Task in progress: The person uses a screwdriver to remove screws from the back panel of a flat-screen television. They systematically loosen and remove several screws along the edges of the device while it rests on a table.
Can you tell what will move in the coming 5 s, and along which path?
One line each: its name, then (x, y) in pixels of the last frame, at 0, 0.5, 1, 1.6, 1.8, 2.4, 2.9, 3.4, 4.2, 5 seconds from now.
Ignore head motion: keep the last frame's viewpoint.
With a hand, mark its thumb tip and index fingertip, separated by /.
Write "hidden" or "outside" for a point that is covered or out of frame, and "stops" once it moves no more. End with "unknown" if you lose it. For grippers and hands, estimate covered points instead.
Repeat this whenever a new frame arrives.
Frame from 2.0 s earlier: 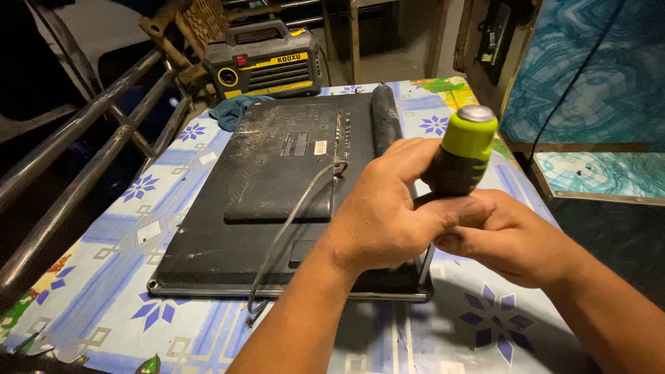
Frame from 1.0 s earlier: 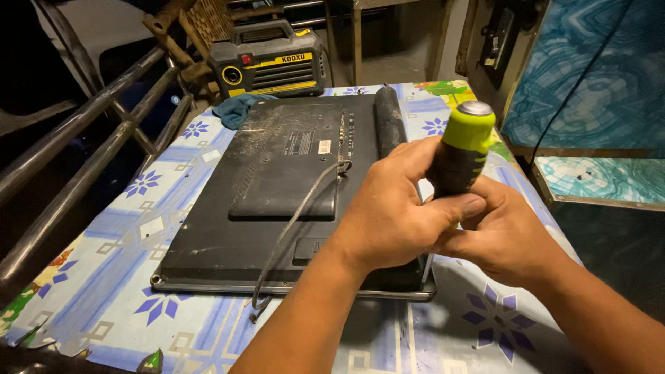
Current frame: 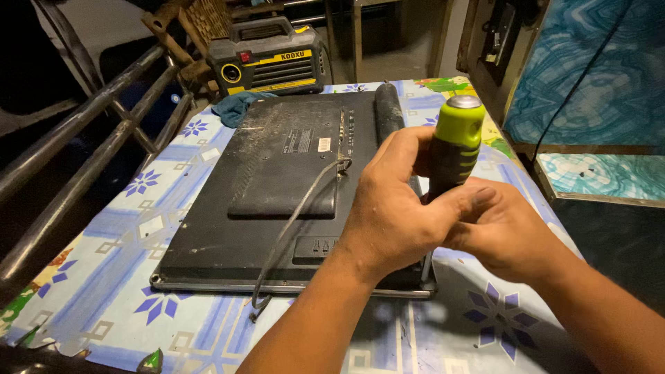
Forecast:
green and black screwdriver: (445, 185) (443, 184) (434, 188) (445, 187) (449, 186) (437, 182) (440, 184) (439, 179) (429, 183) (438, 177)
left hand: (474, 193)/(447, 142) (467, 196)/(457, 141) (464, 196)/(462, 150) (475, 196)/(454, 161) (484, 189)/(444, 140) (455, 191)/(443, 143) (468, 187)/(452, 137) (495, 174)/(447, 146) (498, 181)/(430, 140) (480, 180)/(418, 144)
right hand: (434, 236)/(426, 216) (446, 228)/(426, 205) (452, 225)/(424, 212) (463, 219)/(432, 212) (450, 233)/(434, 204) (439, 232)/(430, 214) (455, 224)/(421, 214) (446, 228)/(427, 214) (437, 226)/(417, 227) (425, 233)/(418, 206)

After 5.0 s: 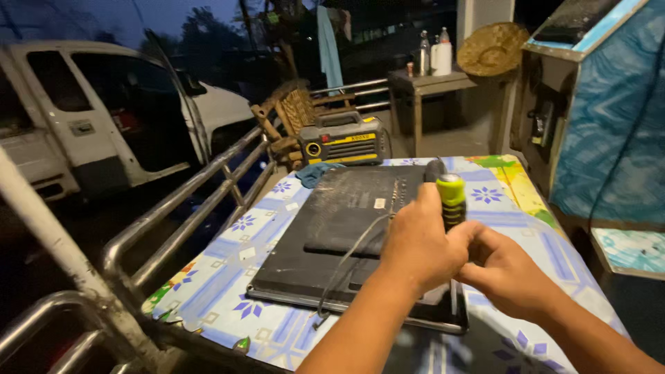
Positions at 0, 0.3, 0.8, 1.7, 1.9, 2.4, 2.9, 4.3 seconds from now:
green and black screwdriver: (454, 224) (449, 225) (459, 220) (458, 209) (449, 211) (452, 210) (456, 223) (458, 212)
left hand: (476, 225)/(438, 201) (475, 231)/(444, 201) (484, 224)/(447, 202) (484, 218)/(454, 178) (478, 217)/(449, 177) (483, 214)/(444, 178) (485, 226)/(451, 181) (486, 223)/(439, 187)
right hand: (448, 267)/(444, 248) (465, 255)/(442, 241) (464, 260)/(450, 244) (461, 260)/(440, 250) (459, 259)/(433, 246) (461, 254)/(439, 241) (458, 268)/(436, 252) (466, 263)/(445, 252)

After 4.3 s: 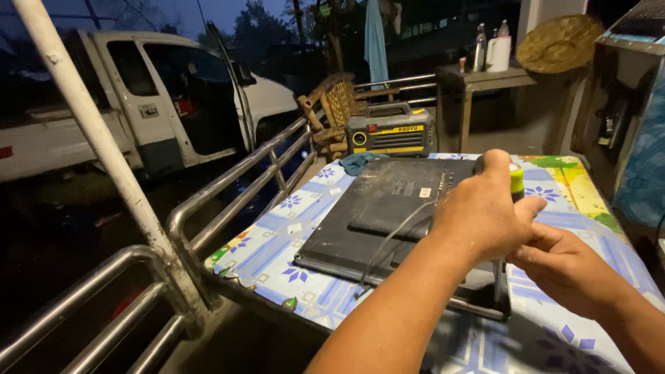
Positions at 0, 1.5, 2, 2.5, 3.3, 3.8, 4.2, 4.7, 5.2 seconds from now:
green and black screwdriver: (514, 195) (524, 187) (520, 185) hidden hidden (524, 184) (526, 190) (527, 187) (529, 184)
left hand: (545, 203)/(497, 167) (547, 201)/(507, 168) (547, 191)/(495, 164) (553, 190)/(509, 170) (547, 192)/(507, 164) (549, 195)/(511, 169) (566, 183)/(508, 171) (550, 189)/(501, 160) (552, 199)/(510, 164)
right hand: (517, 249)/(495, 238) (501, 246)/(492, 235) (520, 241)/(496, 229) (506, 241)/(500, 225) (511, 248)/(494, 232) (493, 247)/(490, 229) (524, 243)/(500, 230) (509, 243)/(499, 231) (516, 248)/(497, 237)

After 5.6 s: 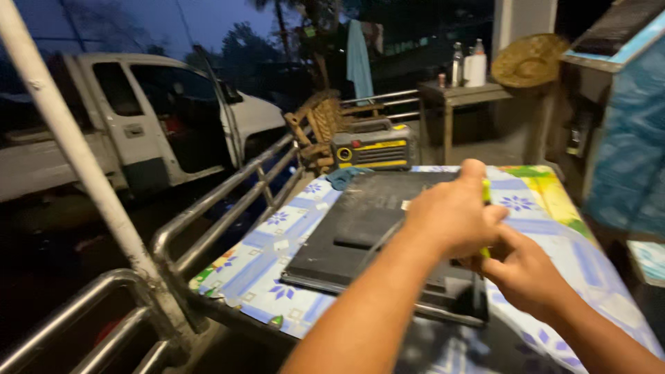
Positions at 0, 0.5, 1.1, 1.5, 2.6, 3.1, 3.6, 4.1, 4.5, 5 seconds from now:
green and black screwdriver: (485, 213) (482, 213) (476, 204) (500, 198) (482, 217) (485, 220) (494, 220) (490, 216) (458, 217) (393, 212)
left hand: (505, 213)/(471, 179) (504, 213)/(471, 186) (493, 217)/(463, 184) (516, 214)/(476, 183) (506, 217)/(474, 179) (508, 223)/(481, 176) (525, 223)/(489, 183) (518, 220)/(475, 190) (477, 203)/(439, 177) (389, 192)/(361, 196)
right hand: (470, 260)/(464, 244) (472, 260)/(460, 242) (462, 257)/(458, 236) (490, 259)/(471, 250) (474, 265)/(469, 243) (486, 262)/(464, 250) (489, 265)/(467, 251) (486, 261)/(466, 246) (474, 263)/(462, 254) (474, 276)/(497, 273)

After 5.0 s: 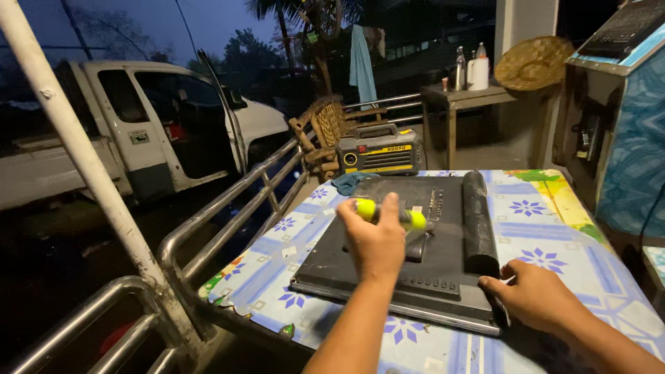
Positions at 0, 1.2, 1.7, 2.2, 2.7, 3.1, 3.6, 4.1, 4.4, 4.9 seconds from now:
green and black screwdriver: (400, 217) (397, 237) (417, 243) (425, 251) (483, 218) (534, 205) (647, 239) (658, 246) (601, 236) (422, 229)
left hand: (396, 197)/(369, 201) (392, 236)/(373, 231) (414, 246)/(394, 240) (432, 267)/(412, 249) (485, 237)/(466, 215) (542, 217)/(518, 204) (646, 250)/(633, 232) (655, 259)/(640, 241) (604, 248)/(588, 230) (426, 241)/(413, 232)
right hand: (483, 282)/(505, 279) (471, 299)/(466, 295) (478, 292)/(473, 285) (476, 296)/(471, 288) (560, 248)/(554, 239) outside outside outside outside (534, 249)/(533, 252)

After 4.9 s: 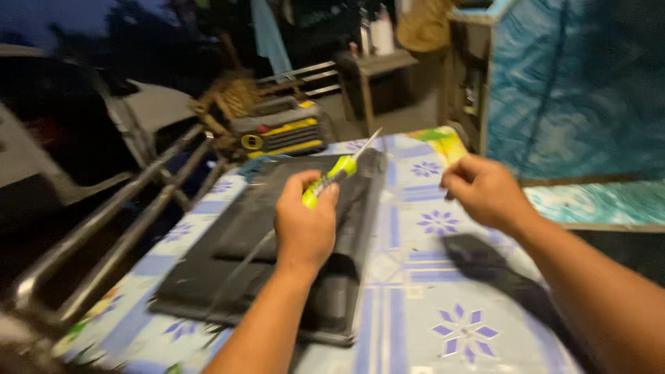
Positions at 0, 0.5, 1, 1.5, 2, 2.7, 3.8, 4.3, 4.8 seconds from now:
green and black screwdriver: (334, 176) (297, 210) (259, 196) (265, 196) (265, 195) (260, 192) (292, 197) (278, 199) (273, 199)
black flat-screen television: (281, 234) (281, 234) (281, 234) (281, 234) (277, 188) (287, 189) (291, 190) (306, 195) (313, 195)
left hand: (339, 188)/(326, 180) (301, 224)/(285, 216) (262, 205)/(246, 200) (268, 206)/(252, 201) (269, 206)/(252, 201) (261, 203)/(246, 196) (292, 216)/(275, 199) (275, 214)/(261, 202) (274, 211)/(260, 199)
right hand: (448, 181)/(448, 184) (422, 202)/(424, 206) (395, 216)/(391, 214) (389, 220)/(375, 186) (375, 221)/(348, 186) (379, 226)/(347, 192) (362, 145)/(365, 143) (386, 153)/(390, 148) (412, 178)/(408, 167)

